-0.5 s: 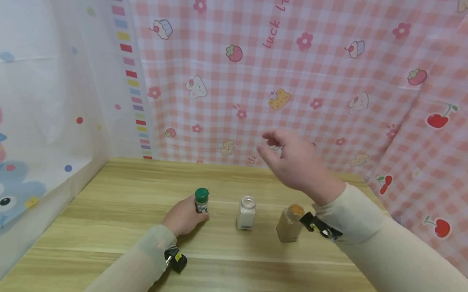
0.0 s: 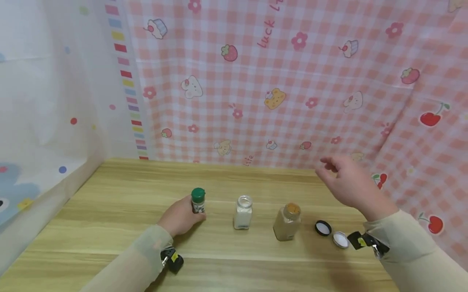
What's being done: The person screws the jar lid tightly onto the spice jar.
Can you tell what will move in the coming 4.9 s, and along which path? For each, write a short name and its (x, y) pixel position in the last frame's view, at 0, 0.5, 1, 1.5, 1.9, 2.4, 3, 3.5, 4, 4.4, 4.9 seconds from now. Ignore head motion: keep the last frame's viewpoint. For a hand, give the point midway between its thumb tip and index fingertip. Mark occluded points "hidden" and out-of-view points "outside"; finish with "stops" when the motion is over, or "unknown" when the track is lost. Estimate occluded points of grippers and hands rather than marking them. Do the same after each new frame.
left hand: (204, 208) (204, 209) (204, 210) (202, 192) (217, 194) (244, 206) (241, 208) (241, 213) stops
right hand: (310, 164) (322, 211) (320, 222) (317, 224) stops

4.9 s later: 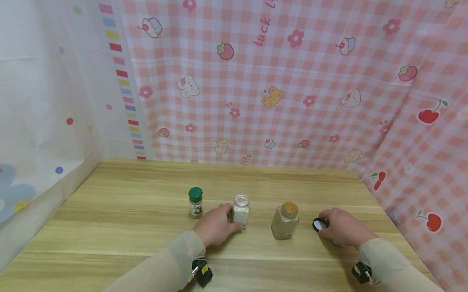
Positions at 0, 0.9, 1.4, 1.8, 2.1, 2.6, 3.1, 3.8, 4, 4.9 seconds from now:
black jar lid with white liner: (320, 225) (321, 217) (320, 206) (317, 199) (313, 194) (305, 187) (295, 183) (285, 183) (282, 184) (267, 191)
right hand: (314, 222) (314, 218) (313, 207) (310, 201) (306, 196) (297, 188) (289, 185) (279, 184) (277, 185) (263, 194)

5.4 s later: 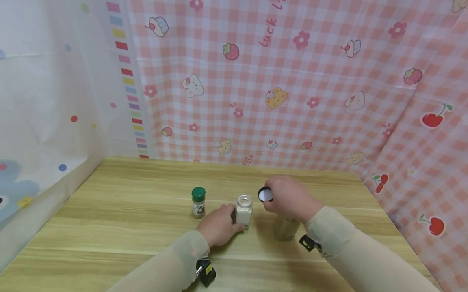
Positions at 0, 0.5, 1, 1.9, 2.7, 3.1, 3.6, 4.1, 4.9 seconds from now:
black jar lid with white liner: (265, 195) (262, 198) (260, 200) (258, 203) (257, 199) (257, 199) (256, 198) (255, 197) (251, 198)
right hand: (263, 197) (262, 200) (261, 202) (259, 203) (258, 201) (257, 200) (255, 198) (252, 197) (248, 198)

